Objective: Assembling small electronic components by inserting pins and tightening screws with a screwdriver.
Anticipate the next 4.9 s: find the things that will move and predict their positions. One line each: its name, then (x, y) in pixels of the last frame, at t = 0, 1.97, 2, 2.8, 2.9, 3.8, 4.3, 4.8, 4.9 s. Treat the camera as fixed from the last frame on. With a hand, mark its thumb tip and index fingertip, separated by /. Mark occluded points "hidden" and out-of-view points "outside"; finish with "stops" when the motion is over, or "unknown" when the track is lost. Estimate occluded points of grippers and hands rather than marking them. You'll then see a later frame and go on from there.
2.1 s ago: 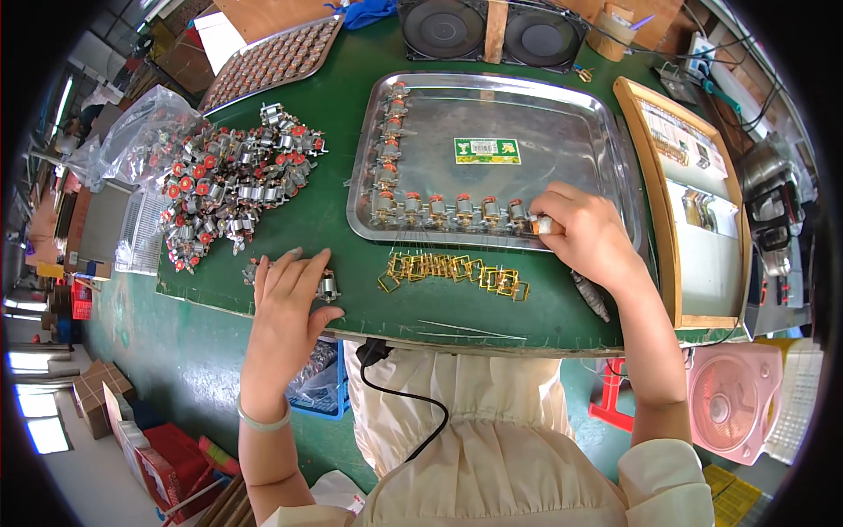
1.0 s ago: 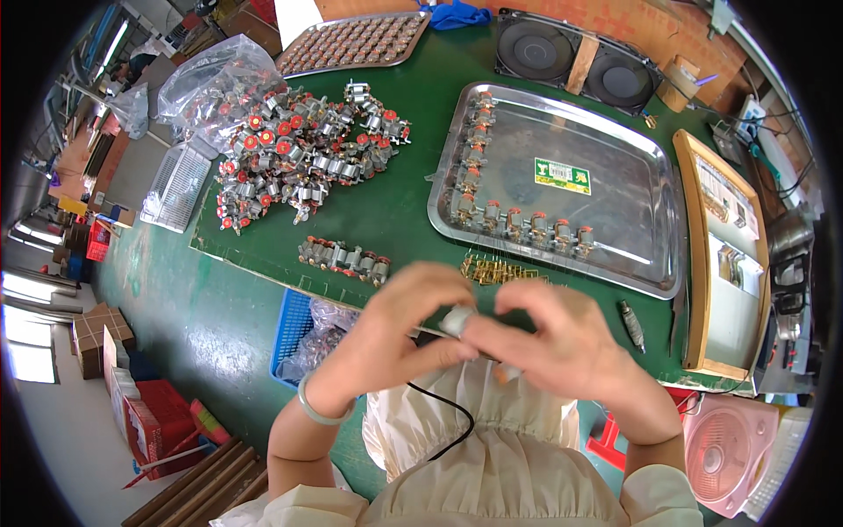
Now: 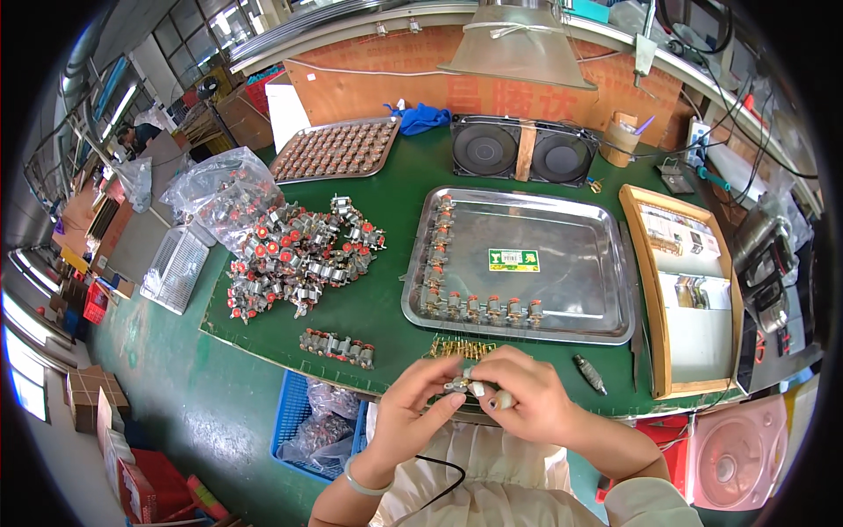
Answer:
orange-handled screwdriver: (503, 401) (553, 358) (553, 358) (563, 380) (530, 393) (497, 392) (496, 386) (481, 395) (484, 390)
small metal component with red cap: (460, 386) (500, 371) (500, 371) (464, 362) (459, 355) (437, 352) (434, 351) (422, 359) (419, 358)
left hand: (457, 399)/(451, 362) (491, 371)/(489, 360) (491, 370)/(489, 360) (454, 367)/(451, 336) (444, 363)/(446, 333) (429, 362)/(423, 336) (424, 367)/(414, 338) (411, 371)/(401, 342) (407, 369)/(398, 341)
right hand: (484, 394)/(478, 376) (522, 370)/(522, 336) (520, 370)/(522, 336) (559, 371)/(551, 363) (526, 398)/(528, 370) (498, 394)/(492, 378) (501, 383)/(491, 383) (486, 369)/(472, 391) (482, 375)/(478, 382)

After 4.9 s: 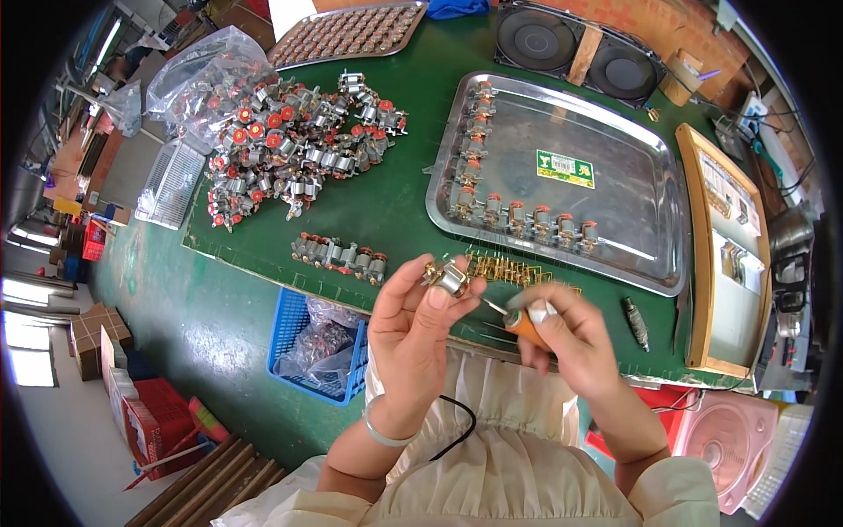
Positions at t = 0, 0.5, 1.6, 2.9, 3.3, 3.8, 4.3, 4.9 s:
orange-handled screwdriver: (527, 328) (552, 270) (501, 258) (521, 265) (576, 318) (588, 307) (571, 332) (579, 340)
small metal component with red cap: (450, 278) (476, 299) (473, 299) (479, 299) (478, 305) (505, 313) (513, 315) (517, 304)
left hand: (434, 293)/(423, 253) (471, 315)/(478, 285) (469, 313)/(471, 288) (472, 312)/(471, 286) (456, 304)/(473, 277) (476, 300)/(500, 281) (489, 300)/(501, 290) (502, 311)/(499, 293)
right hand: (529, 308)/(518, 316) (538, 289)/(555, 223) (497, 275)/(495, 211) (493, 241)/(547, 257) (532, 322)/(530, 300) (543, 299)/(532, 285) (537, 327)/(509, 328) (530, 325)/(534, 297)

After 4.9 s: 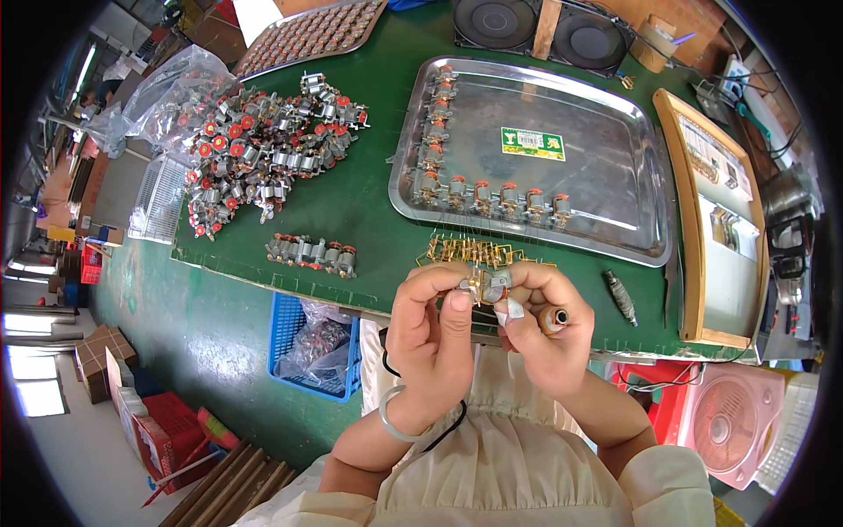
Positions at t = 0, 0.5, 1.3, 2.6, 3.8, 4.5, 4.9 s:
orange-handled screwdriver: (553, 319) (541, 327) (560, 326) (565, 350) (563, 326) (628, 304) (605, 337)
small metal component with red cap: (482, 286) (482, 286) (464, 271) (482, 276) (513, 282) (512, 277) (522, 267)
metal tweezers: hidden hidden (513, 289) (509, 311) hidden (531, 315) (531, 315)
short gray tape-wrapped tool: (619, 296) (619, 296) (619, 296) (619, 296) (619, 296) (610, 287) (569, 302)
left hand: (465, 294)/(460, 276) (459, 293)/(457, 275) (446, 286)/(444, 271) (480, 300)/(463, 278) (512, 310)/(492, 281) (514, 300)/(509, 289) (523, 292)/(527, 282)
right hand: (499, 307)/(501, 277) (497, 310)/(506, 277) (541, 315)/(537, 279) (533, 328)/(526, 318) (538, 313)/(541, 290) (608, 313)/(625, 288) (569, 319)/(585, 298)

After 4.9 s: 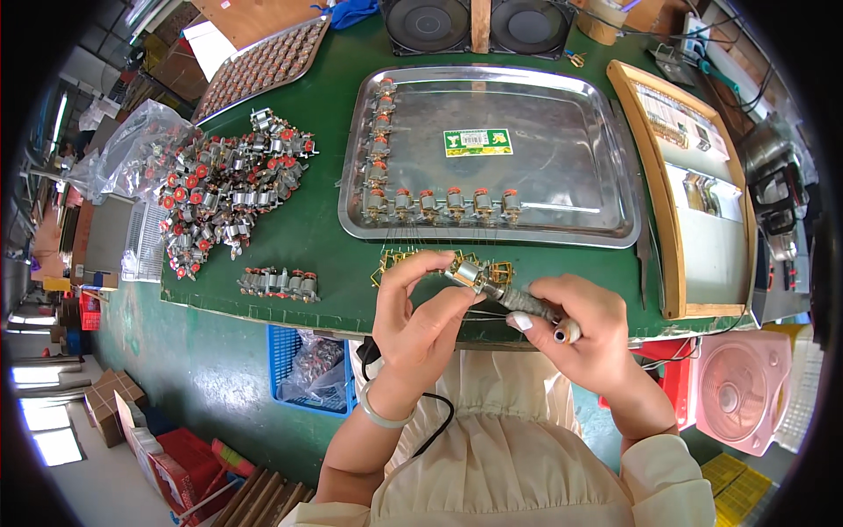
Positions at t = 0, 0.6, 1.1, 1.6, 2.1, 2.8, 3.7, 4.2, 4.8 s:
orange-handled screwdriver: (565, 332) (599, 300) (567, 339) (563, 334) (563, 333) (531, 267) (442, 332) (431, 326) (441, 318)
small metal component with red cap: (466, 273) (512, 290) (510, 301) (507, 296) (501, 292) (391, 306) (352, 286) (355, 276) (359, 280)
short gray tape-wrapped tool: (519, 302) (584, 272) (584, 281) stops
left hand: (474, 297)/(470, 288) (505, 307)/(497, 286) (496, 302)/(493, 281) (502, 312)/(492, 280) (488, 307)/(487, 263) (355, 305)/(383, 276) (336, 300)/(335, 261) (337, 292)/(336, 254) (343, 297)/(340, 255)
right hand: (525, 317)/(536, 295) (581, 298)/(588, 268) (551, 318)/(541, 285) (550, 309)/(543, 279) (540, 310)/(535, 281) (520, 286)/(528, 226) (445, 343)/(438, 310) (434, 327)/(419, 297) (449, 315)/(433, 307)

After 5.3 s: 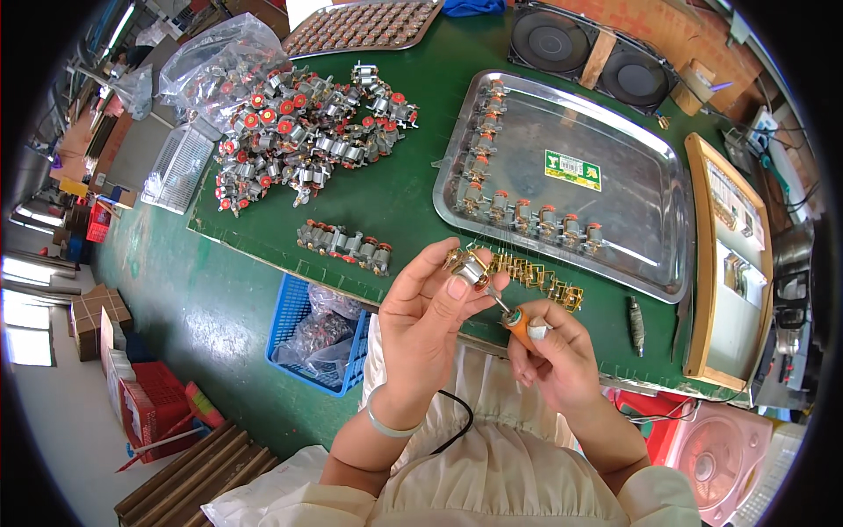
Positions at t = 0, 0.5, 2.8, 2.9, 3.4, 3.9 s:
orange-handled screwdriver: (522, 329) (559, 318) (653, 337) (671, 290) (656, 264) (687, 358)
small metal component with red cap: (469, 269) (465, 265) (610, 294) (639, 254) (621, 246) (624, 252)
left hand: (455, 281)/(451, 238) (433, 275)/(447, 233) (565, 321)/(563, 297) (536, 299)/(519, 270) (460, 277)/(453, 267) (427, 260)/(425, 251)
right hand: (540, 323)/(515, 318) (567, 322)/(558, 304) (624, 321)/(633, 298) (646, 284)/(652, 263) (645, 268)/(643, 245) (662, 352)/(678, 329)

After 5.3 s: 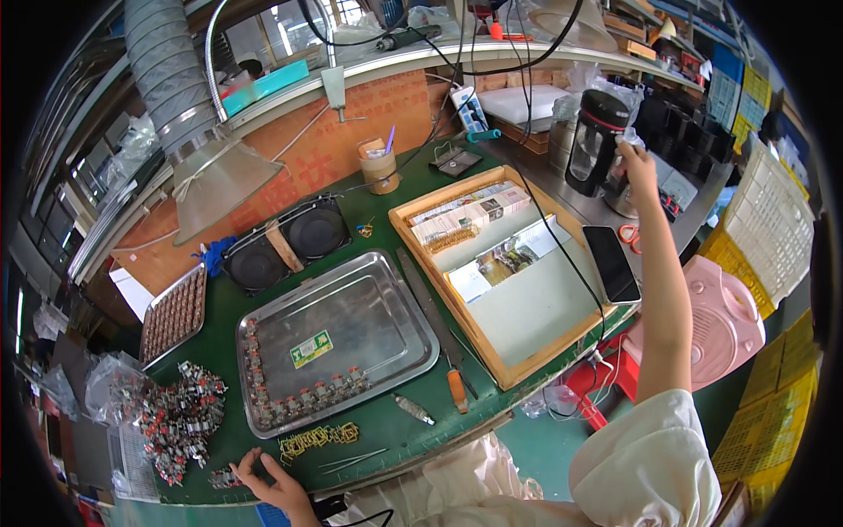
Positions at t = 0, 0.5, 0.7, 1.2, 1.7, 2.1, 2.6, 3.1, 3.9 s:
black and clear water bottle: (593, 149) (606, 347) (560, 466) (597, 454) (577, 456) (526, 496) (533, 459) (598, 437) (622, 443)
black bottle lid with red interior: (605, 109) (642, 287) (569, 480) (590, 486) (334, 437) (264, 496) (260, 489) (275, 486) (267, 490)
left hand: (264, 457)/(255, 452) (351, 465)/(326, 428) (508, 522)/(568, 443) (570, 488)/(598, 394) (264, 435)/(336, 381) (215, 500)/(265, 452) (216, 513)/(244, 462) (243, 500)/(264, 453) (224, 500)/(273, 455)
right hand: (622, 141)/(618, 152) (680, 336)/(658, 322) (621, 447)/(612, 424) (613, 455)/(609, 435) (623, 459)/(623, 417) outside/(617, 477) (624, 511)/(639, 480) (671, 507)/(675, 491) outside/(687, 507)

